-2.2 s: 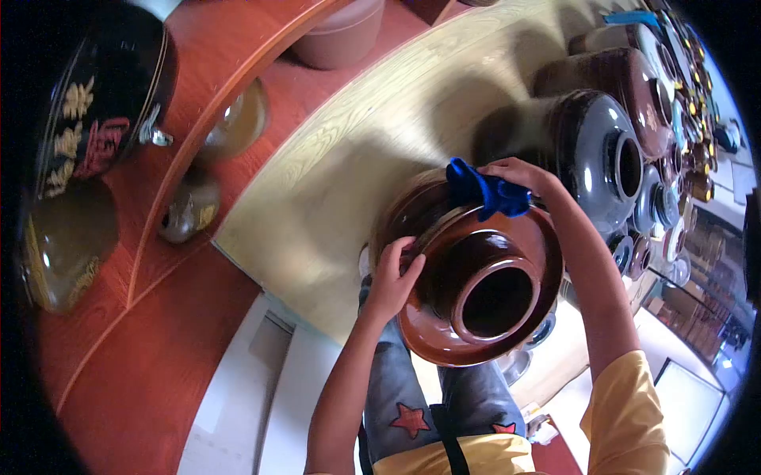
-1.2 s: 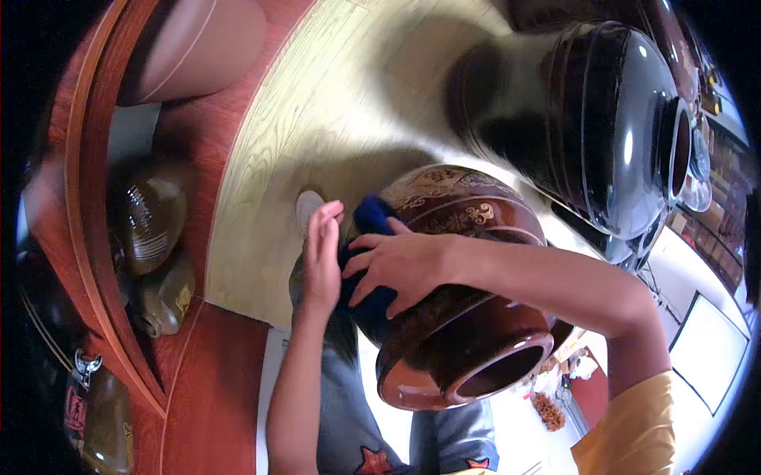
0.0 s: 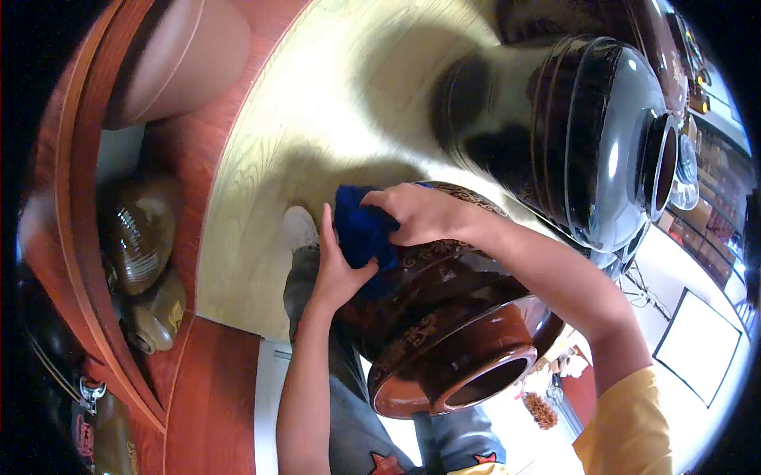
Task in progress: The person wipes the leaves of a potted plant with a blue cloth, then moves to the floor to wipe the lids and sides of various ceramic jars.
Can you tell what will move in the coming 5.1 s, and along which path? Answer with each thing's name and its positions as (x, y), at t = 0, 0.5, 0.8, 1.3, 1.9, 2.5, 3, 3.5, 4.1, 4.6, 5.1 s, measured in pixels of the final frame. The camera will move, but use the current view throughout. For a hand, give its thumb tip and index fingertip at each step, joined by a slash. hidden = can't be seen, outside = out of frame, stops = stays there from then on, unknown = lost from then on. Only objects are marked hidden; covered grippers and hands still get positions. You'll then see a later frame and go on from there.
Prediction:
blue cloth: (363, 232) (399, 207) (410, 229) (425, 249) (382, 239) (406, 249) (372, 205) (371, 201) (365, 262) (342, 287) (330, 270)
left hand: (375, 257)/(334, 205) (352, 234)/(354, 198) (352, 285)/(381, 243) (410, 304)/(396, 275) (358, 259)/(352, 229) (401, 313)/(401, 265) (352, 223)/(354, 212) (356, 199)/(368, 210) (365, 317)/(340, 289) (343, 314)/(328, 294) (325, 279)/(340, 270)
right hand: (387, 241)/(367, 206) (441, 197)/(428, 169) (483, 247)/(450, 225) (460, 274)/(447, 225) (393, 268)/(375, 205) (433, 274)/(411, 223) (358, 209)/(368, 197) (378, 187)/(397, 200) (386, 302)/(361, 259) (351, 319)/(334, 275) (318, 272)/(327, 239)

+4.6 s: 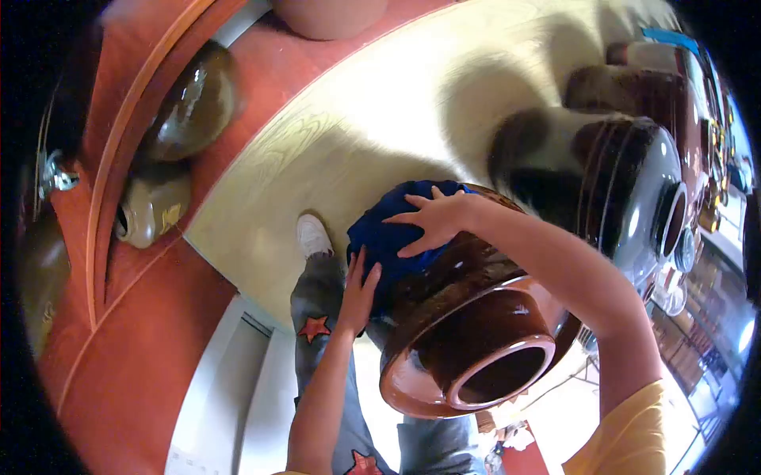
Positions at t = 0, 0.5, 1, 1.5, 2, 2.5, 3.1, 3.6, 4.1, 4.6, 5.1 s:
blue cloth: (390, 237) (360, 236) (369, 257) (358, 309) (372, 324) (385, 308) (388, 301) (389, 349) (416, 384) (436, 385) (458, 374)
left hand: (378, 267)/(362, 247) (350, 243)/(364, 244) (360, 261)/(377, 267) (387, 351)/(387, 337) (378, 343)/(380, 336) (381, 317)/(398, 308) (411, 329)/(429, 320) (434, 365)/(421, 349) (419, 392)/(405, 384) (431, 388)/(420, 379) (446, 388)/(446, 380)
right hand: (399, 262)/(388, 223) (354, 227)/(369, 207) (351, 255)/(364, 236) (370, 333)/(350, 315) (392, 345)/(362, 330) (366, 315)/(364, 285) (381, 324)/(381, 311) (410, 382)/(396, 370) (438, 390)/(428, 386) (451, 387)/(445, 382) (463, 377)/(465, 373)

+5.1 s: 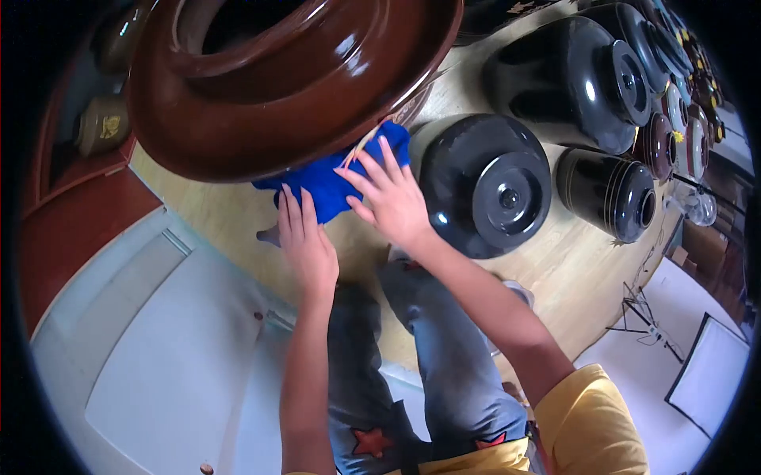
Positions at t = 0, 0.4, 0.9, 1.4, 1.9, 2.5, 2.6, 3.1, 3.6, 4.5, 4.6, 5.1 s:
blue cloth: (327, 178) (336, 172) (356, 166) (362, 165) (357, 165) (313, 172) (356, 159) (403, 125) (406, 126) (423, 112) (427, 108) (396, 126)
left hand: (317, 221)/(301, 188) (312, 194)/(302, 182) (322, 199)/(325, 180) (336, 187)/(346, 176) (317, 192)/(293, 178) (287, 187)/(253, 163) (318, 198)/(295, 165) (355, 170)/(334, 152) (367, 151)/(368, 138) (361, 175)/(344, 147) (356, 176)/(343, 150) (357, 180)/(373, 171)
right hand: (351, 200)/(338, 172) (335, 183)/(328, 176) (353, 164)/(359, 146) (362, 165)/(353, 160) (359, 198)/(392, 156) (330, 208)/(334, 172) (354, 196)/(368, 162) (405, 133)/(433, 110) (357, 164)/(411, 116) (391, 120)/(417, 87) (405, 106)/(434, 79) (424, 118)/(430, 106)

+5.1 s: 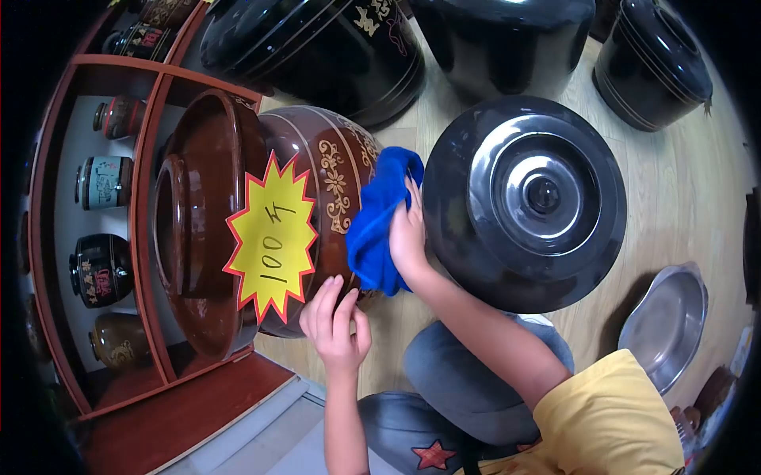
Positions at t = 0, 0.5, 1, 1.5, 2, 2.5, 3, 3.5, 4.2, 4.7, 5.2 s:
blue cloth: (380, 223) (412, 273) (369, 299) (418, 241) (393, 313) (400, 329) (471, 412) (513, 400) (383, 3) (298, 114) (277, 122)
left hand: (351, 307)/(352, 291) (341, 301)/(348, 276) (338, 305)/(340, 282) (335, 307)/(339, 282) (337, 308)/(340, 283) (340, 409)/(339, 395) outside/(299, 473) (283, 423)/(338, 387) (283, 54)/(281, 88) unknown
right hand: (393, 194)/(400, 176) (398, 245)/(403, 235) (365, 292)/(393, 267) (404, 218)/(416, 199) (361, 304)/(362, 282) (393, 339)/(386, 308) (474, 406)/(467, 348) (567, 409)/(531, 281) (363, 0)/(362, 16) (268, 124)/(282, 129) (275, 127)/(272, 126)

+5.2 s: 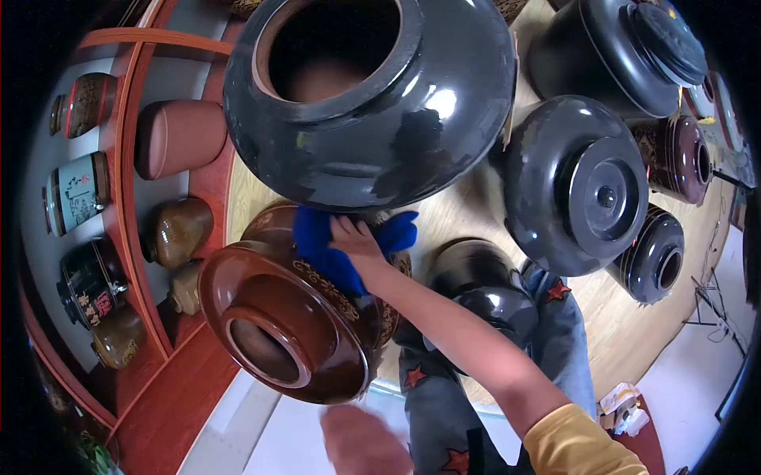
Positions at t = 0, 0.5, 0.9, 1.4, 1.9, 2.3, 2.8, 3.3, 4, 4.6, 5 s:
blue cloth: (339, 247) (339, 257) (259, 220) (369, 247) (358, 265) (354, 252) (442, 300) (384, 274) (367, 241) (312, 190) (374, 209)
left hand: (361, 409)/(365, 397) (279, 247)/(266, 240) (282, 244)/(272, 236) (285, 250)/(289, 241) (313, 238)/(311, 221) (319, 247)/(319, 223) (401, 321)/(396, 304) (362, 332)/(359, 317) (331, 273)/(318, 269) (347, 254)/(326, 235) (344, 256)/(327, 234)
right hand: (341, 258)/(332, 245) (346, 280)/(343, 274) (267, 229)/(260, 227) (364, 260)/(366, 243) (347, 298)/(351, 288) (359, 281)/(357, 280) (453, 317)/(437, 296) (396, 289)/(377, 268) (360, 240)/(357, 206) (327, 216)/(322, 186) (369, 227)/(363, 198)

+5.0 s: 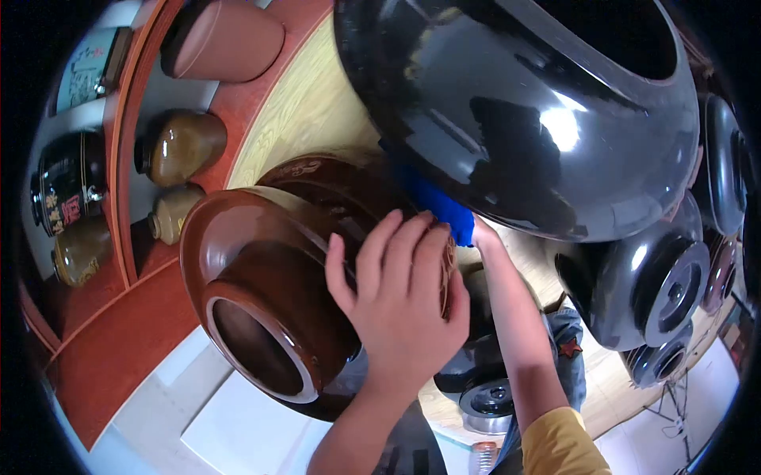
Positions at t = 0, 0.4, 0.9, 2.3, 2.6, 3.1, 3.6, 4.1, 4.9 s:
blue cloth: (438, 202) (460, 253) (444, 224) outside outside (510, 397) (486, 375) (510, 413) (554, 467)
left hand: (447, 274)/(442, 235) (446, 275)/(452, 242) (464, 267)/(449, 240) (518, 454)/(514, 445) outside (471, 416)/(452, 407) (474, 405)/(456, 391) (481, 438)/(468, 436) (533, 472)/(532, 468)
right hand: (425, 222)/(426, 184) (443, 276)/(447, 239) (422, 244)/(437, 216) outside outside (518, 398)/(533, 382) (495, 394)/(490, 377) (510, 430)/(501, 421) (543, 469)/(548, 464)

